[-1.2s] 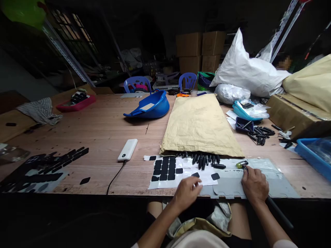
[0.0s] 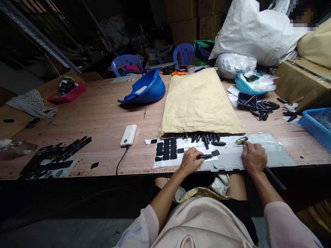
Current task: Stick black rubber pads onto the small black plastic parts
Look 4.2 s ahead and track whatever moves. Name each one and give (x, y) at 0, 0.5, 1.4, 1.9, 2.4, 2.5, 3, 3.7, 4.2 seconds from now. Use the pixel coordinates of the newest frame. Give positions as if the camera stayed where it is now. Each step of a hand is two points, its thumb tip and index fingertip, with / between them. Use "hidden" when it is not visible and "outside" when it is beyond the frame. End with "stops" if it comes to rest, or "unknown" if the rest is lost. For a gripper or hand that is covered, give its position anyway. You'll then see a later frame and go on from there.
small hammer with yellow-green tip: (244, 143) (215, 159) (220, 153) (240, 144) (239, 144) (240, 144) (239, 143) (239, 144) (212, 157)
small black plastic part: (205, 156) (204, 156) (206, 156) (206, 156) (198, 181) hidden hidden hidden hidden
small black plastic part: hidden hidden hidden hidden hidden hidden (204, 139) (204, 157) (203, 157)
left hand: (201, 158)/(203, 155) (205, 159)/(204, 155) (205, 159)/(205, 156) (206, 159)/(205, 156) (198, 183)/(198, 182) (194, 183)/(193, 184) (209, 143)/(205, 145) (202, 158)/(203, 156) (205, 160)/(204, 156)
right hand: (246, 145)/(246, 142) (216, 162)/(212, 154) (222, 157)/(219, 150) (241, 146)/(242, 143) (240, 146)/(241, 143) (240, 146)/(241, 143) (240, 146)/(241, 143) (240, 147)/(241, 143) (216, 160)/(212, 153)

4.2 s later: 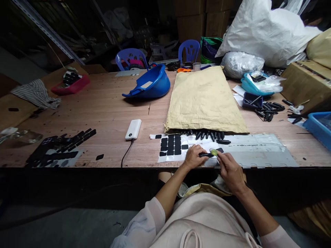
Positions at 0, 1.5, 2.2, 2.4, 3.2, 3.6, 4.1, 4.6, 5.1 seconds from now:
small hammer with yellow-green tip: (216, 154) (245, 144) (245, 144) (245, 144) (245, 144) (221, 153) (218, 152) (232, 145) (240, 143)
small black plastic part: (206, 155) (207, 163) hidden hidden hidden hidden hidden hidden hidden
small black plastic part: (224, 142) (224, 142) (224, 142) (225, 142) (207, 153) (208, 153) (208, 153) (208, 152) (209, 155)
left hand: (208, 157)/(207, 154) (209, 165)/(209, 163) (215, 167)/(217, 166) (224, 145)/(224, 141) (207, 155)/(208, 152) (208, 155)/(209, 150) (209, 154)/(209, 151) (209, 155)/(209, 151) (210, 159)/(210, 155)
right hand: (220, 158)/(216, 151) (247, 147)/(247, 143) (246, 147)/(246, 144) (247, 147)/(246, 144) (247, 147)/(247, 143) (224, 156)/(220, 150) (220, 157)/(216, 149) (235, 150)/(232, 143) (242, 146)/(241, 142)

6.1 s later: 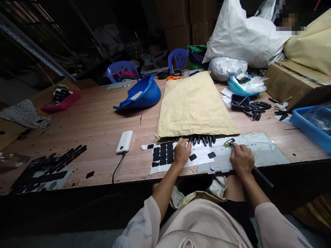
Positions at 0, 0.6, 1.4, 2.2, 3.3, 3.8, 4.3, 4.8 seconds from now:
small hammer with yellow-green tip: (231, 145) (231, 144) (231, 146) (211, 155) (227, 144) stops
small black plastic part: (188, 142) (190, 149) (204, 157) (205, 158) (206, 168) hidden hidden hidden
small black plastic part: hidden hidden hidden hidden hidden hidden (213, 139) (212, 149)
left hand: (190, 144)/(190, 142) (190, 152)/(190, 150) (203, 161)/(203, 157) (204, 160)/(204, 156) (204, 171)/(204, 166) (202, 177)/(204, 172) (215, 140)/(211, 139) (209, 154)/(208, 152)
right hand: (233, 148)/(233, 143) (233, 148)/(233, 143) (231, 150)/(228, 143) (213, 159)/(208, 153) (230, 147)/(229, 143) stops

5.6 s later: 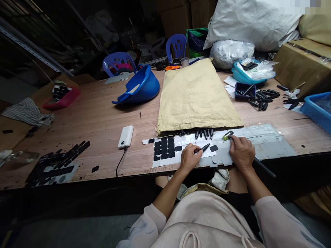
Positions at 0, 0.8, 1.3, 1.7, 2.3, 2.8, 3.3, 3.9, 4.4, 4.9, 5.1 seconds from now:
small hammer with yellow-green tip: (230, 137) (230, 137) (230, 138) (230, 139) (210, 149) (211, 148) (219, 149) stops
left hand: (200, 152)/(201, 151) (199, 150)/(202, 151) (200, 151)/(202, 154) (201, 154)/(204, 151) (202, 154)/(204, 150) (202, 153)/(204, 150) (201, 149)/(204, 148) (200, 146)/(202, 148) (199, 144)/(201, 146) (198, 143)/(201, 143) (198, 143)/(201, 142)
right hand: (232, 141)/(232, 136) (232, 141)/(232, 136) (232, 141)/(232, 136) (234, 142)/(235, 138) (215, 156)/(210, 148) (216, 155)/(211, 147) (223, 156)/(220, 149) stops

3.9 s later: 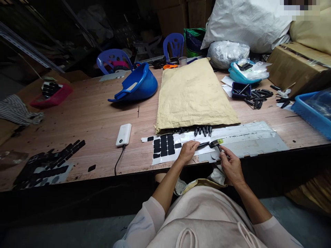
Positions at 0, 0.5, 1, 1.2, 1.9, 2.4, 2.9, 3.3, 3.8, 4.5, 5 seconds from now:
small hammer with yellow-green tip: (218, 146) (217, 146) (217, 146) (217, 146) (217, 146) (218, 146) (207, 148) (205, 149) (212, 145) (230, 132) (229, 131)
small black plastic part: (203, 145) (202, 144) (203, 143) (203, 143) (203, 142) (203, 146) (201, 149) (200, 148) (205, 148) (203, 145) (201, 171)
left hand: (198, 143)/(201, 145) (198, 142)/(200, 144) (197, 141)/(199, 140) (197, 141)/(199, 140) (194, 140)/(197, 137) (202, 149)/(201, 146) (202, 151)/(202, 148) (203, 151)/(202, 149) (203, 151)/(202, 149) (202, 148)/(202, 148) (199, 175)/(199, 175)
right hand: (221, 152)/(218, 146) (221, 152)/(218, 146) (221, 152)/(218, 146) (221, 152)/(218, 146) (221, 152)/(218, 147) (220, 152)/(218, 147) (212, 155)/(208, 147) (211, 155)/(206, 148) (217, 152)/(213, 144) (235, 135)/(233, 131) (234, 135)/(233, 131)

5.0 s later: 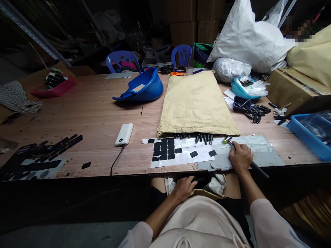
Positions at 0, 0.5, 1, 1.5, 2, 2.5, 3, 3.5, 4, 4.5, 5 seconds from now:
small hammer with yellow-green tip: (229, 142) (230, 142) (228, 143) (229, 142) (223, 144) (207, 150) (208, 151) (232, 145) (232, 142) stops
small black plastic part: hidden hidden (195, 140) (203, 153) (203, 152) (202, 153) (202, 153) (203, 153) (202, 150) (200, 182) hidden
left hand: (196, 183)/(196, 183) (200, 169)/(202, 172) (194, 145)/(192, 147) (200, 156)/(200, 153) (201, 155)/(201, 152) (203, 156)/(202, 153) (203, 157)/(202, 153) (202, 155)/(202, 154) (201, 152)/(200, 154) (197, 184)/(197, 183) (192, 153)/(192, 153)
right hand: (234, 146)/(232, 142) (233, 146)/(232, 142) (233, 147)/(232, 143) (233, 146)/(234, 142) (226, 150)/(224, 147) (212, 157)/(207, 150) (215, 157)/(210, 151) (236, 149)/(235, 145) (235, 146)/(235, 143) stops

